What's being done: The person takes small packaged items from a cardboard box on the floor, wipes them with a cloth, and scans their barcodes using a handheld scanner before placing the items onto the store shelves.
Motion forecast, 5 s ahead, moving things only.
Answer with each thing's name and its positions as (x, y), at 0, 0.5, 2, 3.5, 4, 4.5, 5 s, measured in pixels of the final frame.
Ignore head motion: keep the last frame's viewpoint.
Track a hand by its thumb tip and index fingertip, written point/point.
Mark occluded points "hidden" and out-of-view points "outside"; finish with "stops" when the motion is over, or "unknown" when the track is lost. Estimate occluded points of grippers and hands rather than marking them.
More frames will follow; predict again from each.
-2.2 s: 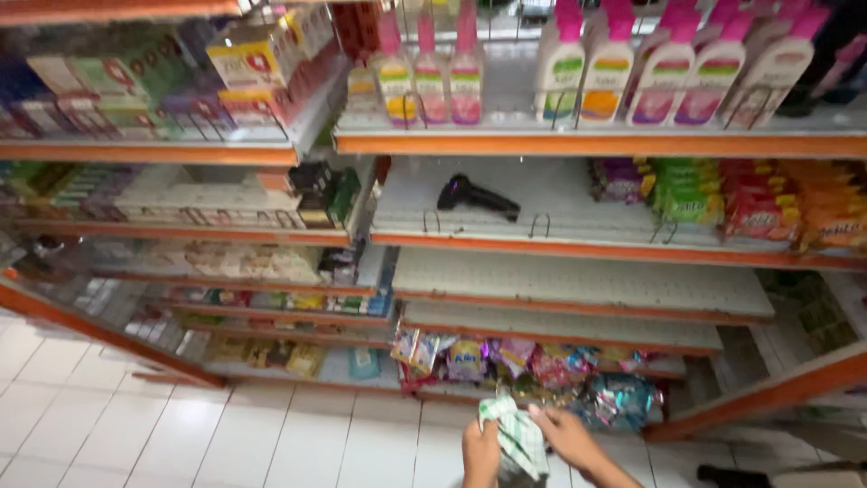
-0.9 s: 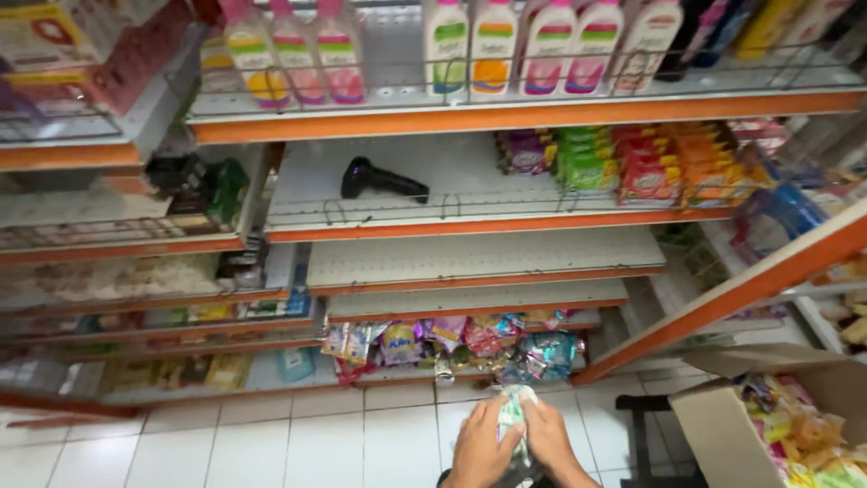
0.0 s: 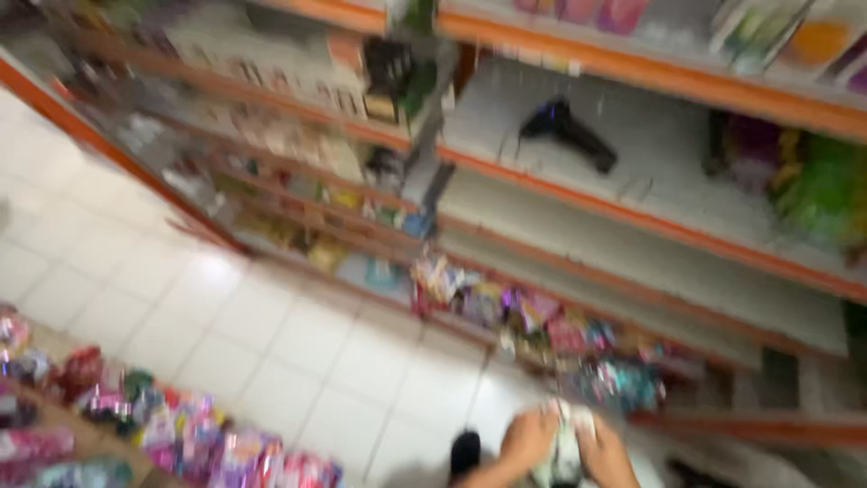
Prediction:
green and white checked cloth: (565, 441) (562, 424) (555, 412) (583, 392) (618, 398) (603, 402) (574, 438)
purple Jelita soap packet: hidden hidden hidden hidden (549, 373) (588, 405) (564, 406)
left hand: (557, 409)/(550, 422) (556, 408)/(559, 410) (529, 385)/(544, 399) (578, 400)/(584, 389) (555, 373)/(556, 357) (586, 393)/(587, 393) (556, 387)/(563, 395)
right hand: (577, 406)/(572, 404) (582, 394)/(575, 393) (570, 407)/(562, 388) (593, 402)/(587, 403) (683, 394)/(653, 390) (591, 406)/(583, 405) (592, 397)/(585, 418)

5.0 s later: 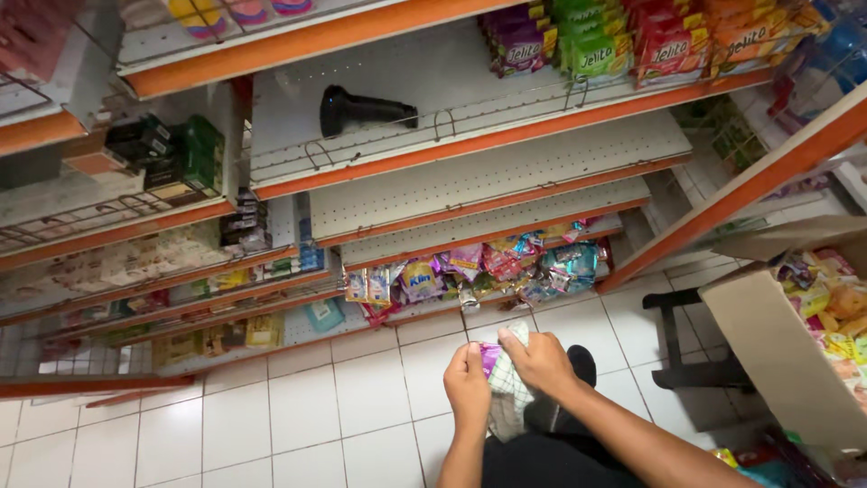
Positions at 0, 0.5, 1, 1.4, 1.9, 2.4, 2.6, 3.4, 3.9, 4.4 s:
green and white checked cloth: (509, 380) (519, 347) (508, 323) (556, 398) (692, 376) (831, 352) (775, 357) stops
black handheld barcode scanner: (362, 110) (362, 110) (362, 110) (362, 110) (362, 110) (362, 110) (362, 110) (384, 123) (366, 125) (357, 327)
purple Jelita soap packet: (489, 358) (499, 341) (539, 345) (569, 349) (690, 333) (657, 307) (581, 329) (313, 451) (246, 480) (195, 425)
left hand: (474, 347)/(485, 349) (477, 337)/(465, 332) (478, 326)/(509, 319) (571, 357)/(583, 365) (671, 333)/(670, 331) (624, 302)/(617, 291) (573, 335)/(552, 318) (375, 415)/(352, 401) (333, 430)/(298, 420) (291, 403)/(276, 397)
right hand: (505, 337)/(514, 354) (511, 354)/(507, 354) (495, 359)/(492, 328) (561, 329)/(566, 349) (777, 332)/(772, 336) outside (727, 276)/(725, 273) (399, 140)/(402, 98) (383, 157)/(395, 128) (377, 343)/(368, 326)

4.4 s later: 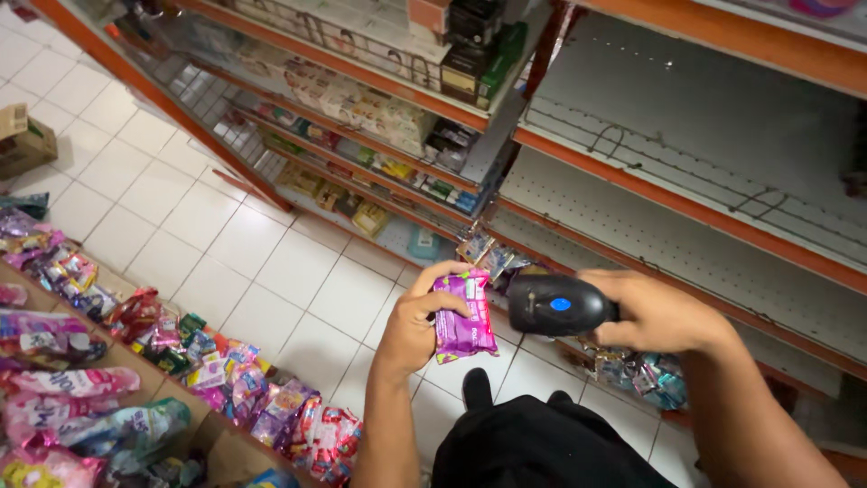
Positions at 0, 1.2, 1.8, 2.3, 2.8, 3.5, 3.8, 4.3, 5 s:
black handheld barcode scanner: (559, 305) (686, 97) (664, 110) stops
purple Jelita soap packet: (463, 314) (501, 256) (569, 284) outside (838, 140) outside stops
left hand: (473, 331)/(469, 317) (499, 279)/(501, 268) (545, 248)/(545, 261) (841, 166)/(827, 152) (816, 119)/(810, 109) (800, 286)/(795, 262) (658, 411)/(650, 405) (672, 457)/(659, 456) outside
right hand: (590, 340)/(580, 315) (696, 125)/(708, 96) (587, 283)/(580, 254) outside unknown

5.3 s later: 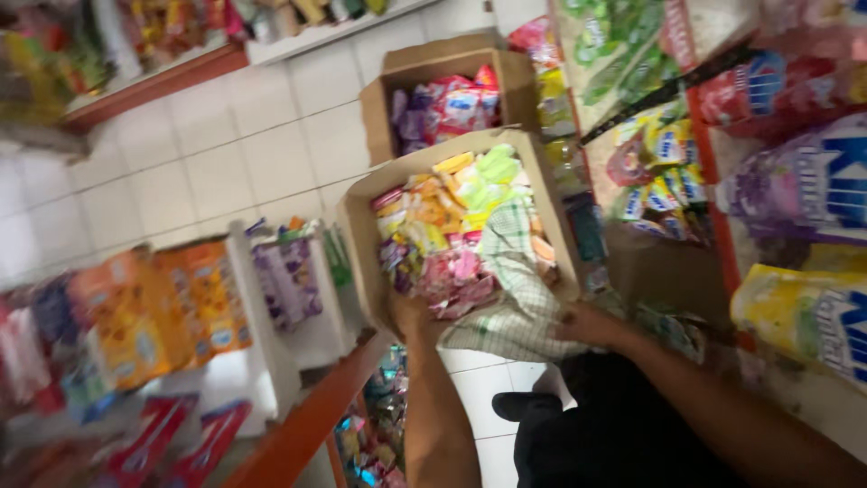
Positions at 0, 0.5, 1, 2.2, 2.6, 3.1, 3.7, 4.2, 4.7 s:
green and white checked cloth: (515, 305) (522, 291) (442, 332) outside outside outside (499, 344) (491, 325) (491, 325)
purple Jelita soap packet: hidden hidden (413, 346) outside outside outside (456, 396) (413, 486) outside
left hand: (416, 292)/(389, 280) (407, 277)/(404, 281) (407, 376)/(411, 378) outside outside outside (449, 413)/(454, 386) outside outside
right hand: (553, 335)/(559, 323) (566, 349)/(570, 339) (441, 393)/(443, 377) outside outside outside (473, 287)/(480, 269) (426, 453)/(419, 444) outside

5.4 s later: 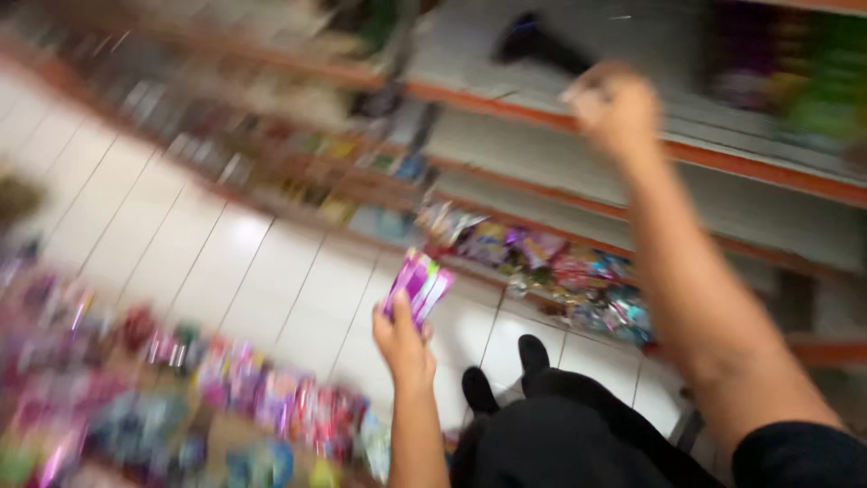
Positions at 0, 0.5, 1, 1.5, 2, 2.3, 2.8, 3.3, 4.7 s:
black handheld barcode scanner: (542, 47) (549, 22) (463, 271) (549, 33) (586, 22) (595, 16) stops
purple Jelita soap packet: (419, 287) (360, 296) (383, 259) (417, 293) (485, 265) (550, 220) (754, 60) (744, 32) (744, 32)
left hand: (401, 294)/(407, 299) (342, 307)/(350, 307) (371, 270)/(366, 272) (389, 293)/(399, 281) (477, 244)/(510, 248) (534, 208)/(578, 230) (551, 273)/(569, 286) (526, 282)/(534, 292) (833, 432)/(812, 429)
right hand: (575, 104)/(596, 89) (570, 57)/(596, 31) (493, 304)/(479, 284) (563, 72)/(580, 40) (589, 47)/(608, 19) (572, 228)/(557, 192) (757, 82)/(771, 45) (729, 108)/(752, 95) outside

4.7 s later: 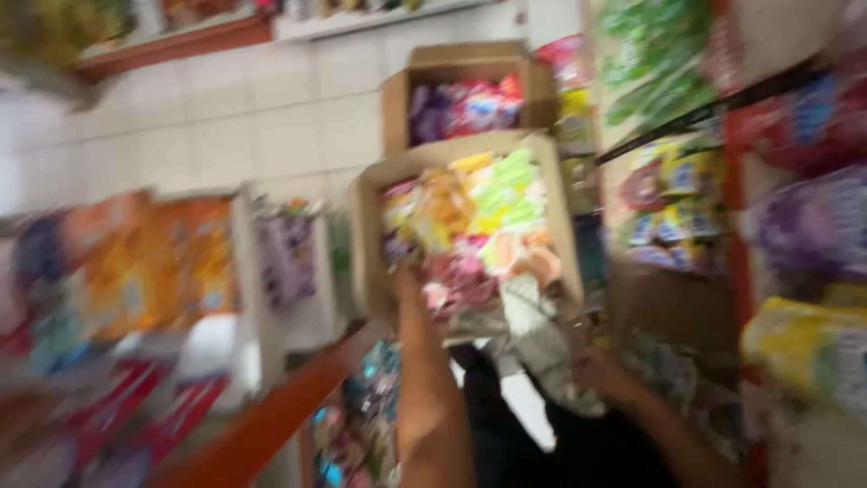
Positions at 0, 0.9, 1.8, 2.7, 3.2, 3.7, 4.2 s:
green and white checked cloth: (545, 339) (461, 348) outside outside outside outside outside
purple Jelita soap packet: hidden (435, 301) outside outside outside outside outside
left hand: (412, 265)/(417, 275) (435, 333)/(427, 305) outside outside outside outside outside/(378, 463)
right hand: (566, 389)/(571, 387) (517, 329)/(508, 307) outside outside outside (383, 475)/(379, 464) (387, 458)/(388, 438)

